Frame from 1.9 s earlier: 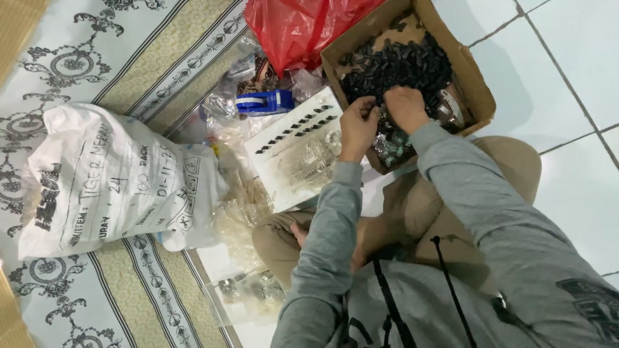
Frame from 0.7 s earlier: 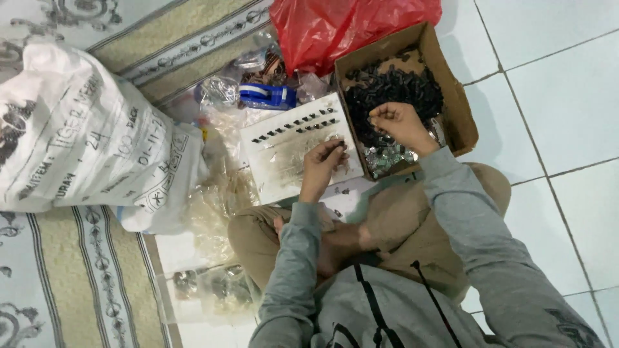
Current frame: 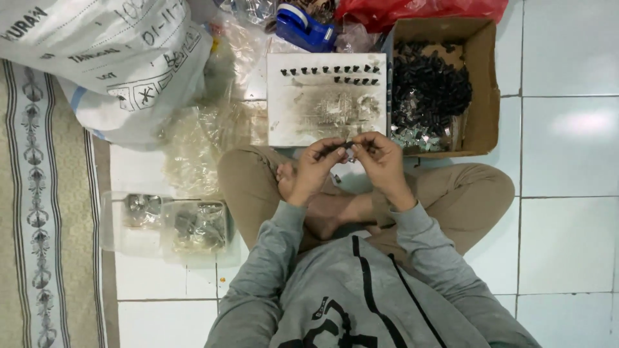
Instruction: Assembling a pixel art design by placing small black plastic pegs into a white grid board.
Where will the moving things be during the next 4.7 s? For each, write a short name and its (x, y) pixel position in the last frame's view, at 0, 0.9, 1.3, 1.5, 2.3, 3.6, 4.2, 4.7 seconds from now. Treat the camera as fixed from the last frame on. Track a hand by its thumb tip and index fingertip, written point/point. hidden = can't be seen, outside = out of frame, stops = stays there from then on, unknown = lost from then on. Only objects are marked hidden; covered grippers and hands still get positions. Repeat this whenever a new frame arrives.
small black plastic peg: (348, 145) (344, 154) (343, 149) (342, 137) (334, 131) (323, 80) (331, 81) (331, 81)
left hand: (344, 149)/(343, 141) (341, 157)/(343, 149) (340, 154)/(341, 145) (339, 142)/(340, 133) (332, 133)/(331, 124) (325, 106)/(320, 80) (326, 112)/(323, 114) (414, 118)/(410, 117)
right hand: (354, 145)/(354, 139) (348, 157)/(347, 153) (346, 154)/(344, 149) (345, 146)/(346, 136) (334, 137)/(337, 129) (328, 84)/(325, 80) (393, 76)/(390, 70) (427, 123)/(429, 117)

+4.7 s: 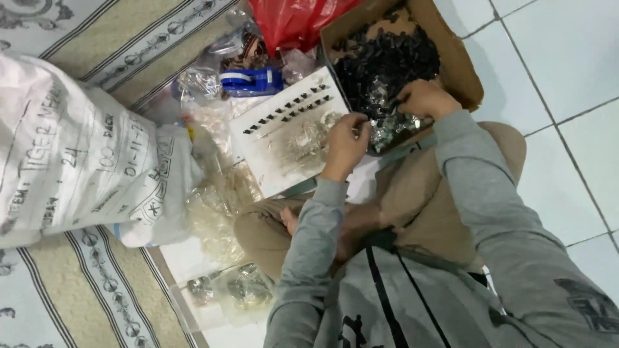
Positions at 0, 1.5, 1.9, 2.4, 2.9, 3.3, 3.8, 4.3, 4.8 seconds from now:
small black plastic peg: hidden hidden hidden hidden hidden hidden hidden (358, 101) (306, 161)
left hand: (368, 120)/(367, 118) (379, 74)/(382, 77) (372, 79)/(373, 80) (374, 80)/(376, 80) (387, 72)/(385, 71) (384, 71)/(383, 68) (383, 79)/(380, 81) (361, 100)/(362, 99) (298, 167)/(301, 161)
right hand: (397, 106)/(399, 97) (391, 69)/(386, 65) (400, 65)/(396, 68) (404, 64)/(402, 68) (408, 59)/(404, 64) (398, 62)/(394, 62) (403, 71)/(397, 69) (393, 65)/(390, 63) (323, 147)/(321, 140)

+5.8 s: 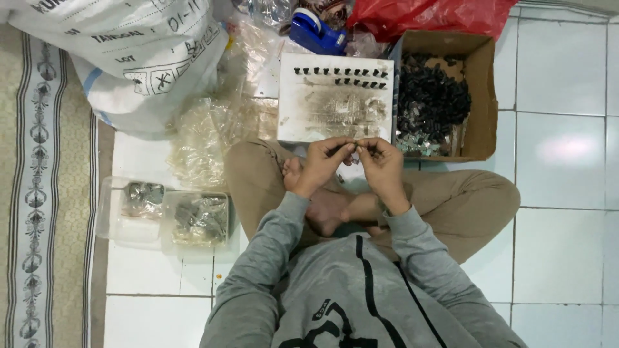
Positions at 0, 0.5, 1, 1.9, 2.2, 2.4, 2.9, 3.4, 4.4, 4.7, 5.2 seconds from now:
small black plastic peg: (354, 143) (347, 128) (333, 83) stops
left hand: (352, 145)/(354, 140) (342, 129)/(344, 123) (331, 108)/(323, 84) (329, 107)/(324, 84) (331, 109)/(331, 99) (339, 116)/(334, 121) (418, 117)/(419, 116) (422, 102)/(422, 104) (428, 96)/(428, 94) (425, 98)/(422, 96) (420, 109)/(419, 112)
right hand: (361, 146)/(358, 141) (350, 129)/(348, 124) (336, 83)/(335, 80) (332, 87)/(330, 79) (355, 81)/(356, 75) (432, 94)/(434, 86) (436, 118)/(435, 114) (434, 110)/(430, 115) (445, 100)/(442, 97) (434, 100)/(432, 99) (432, 107)/(428, 104)

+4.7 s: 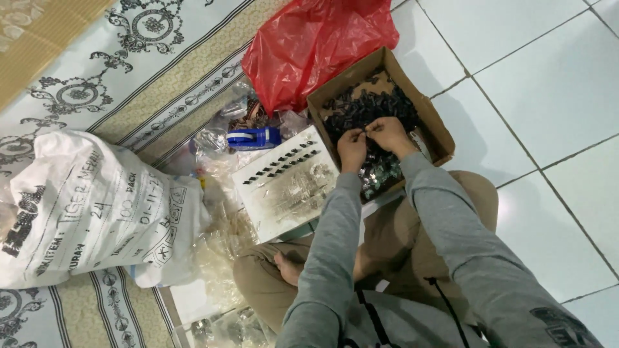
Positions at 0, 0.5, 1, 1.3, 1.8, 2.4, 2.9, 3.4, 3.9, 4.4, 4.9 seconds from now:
small black plastic peg: hidden hidden (335, 156) (299, 205) (288, 221) (285, 224) (273, 210) (255, 185) (258, 182) (264, 185) (264, 185)
left hand: (361, 133)/(360, 131) (364, 144)/(367, 144) (334, 160)/(335, 155) (296, 209)/(297, 203) (287, 224)/(286, 217) (281, 227)/(282, 221) (269, 215)/(270, 207) (263, 208)/(252, 194) (269, 204)/(257, 188) (268, 208)/(266, 212) (317, 190)/(315, 190)
right hand: (369, 130)/(369, 129) (379, 130)/(375, 129) (371, 130)/(369, 126) (337, 183)/(336, 176) (284, 226)/(282, 223) (288, 227)/(285, 223) (271, 218)/(272, 210) (258, 185)/(258, 183) (261, 186)/(259, 182) (273, 179)/(268, 174) (396, 150)/(404, 147)

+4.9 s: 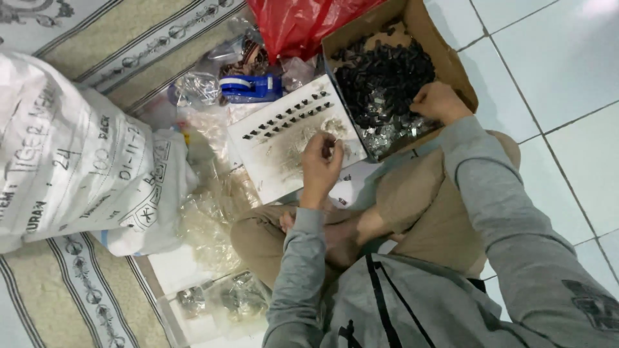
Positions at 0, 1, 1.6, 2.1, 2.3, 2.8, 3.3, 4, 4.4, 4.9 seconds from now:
left hand: (339, 141)/(336, 142) (373, 101)/(373, 101) (373, 102)/(375, 101) (381, 102)/(384, 101) (385, 99)/(386, 100) (380, 93)/(375, 89) (376, 98)/(375, 96) (372, 115)/(371, 104) (374, 111)/(372, 103) (371, 101)/(365, 99)
right hand: (409, 107)/(416, 104) (394, 100)/(395, 100) (393, 100)/(394, 97) (392, 92)/(388, 91) (393, 89)/(390, 91) (402, 92)/(401, 102) stops

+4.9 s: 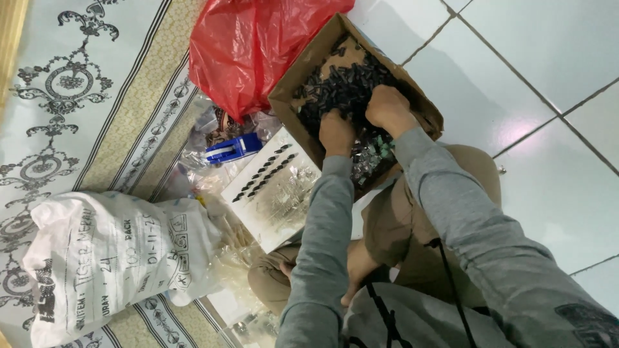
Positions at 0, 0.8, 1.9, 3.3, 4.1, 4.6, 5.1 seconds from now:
small black plastic peg: hidden hidden hidden hidden (339, 126) (294, 223) (287, 250)
small black plastic piece: hidden hidden hidden hidden (356, 97) (302, 207) (292, 242)
left hand: (346, 120)/(341, 117) (349, 117)/(347, 111) (353, 119)/(349, 113) (356, 110)/(356, 108) (341, 129)/(337, 122) (292, 230)/(290, 220) (284, 250)/(283, 244)
right hand: (374, 106)/(377, 115) (372, 104)/(378, 113) (374, 108)/(378, 117) (376, 102)/(379, 114) (356, 97)/(357, 97) (307, 207)/(304, 206) (293, 243)/(293, 243)

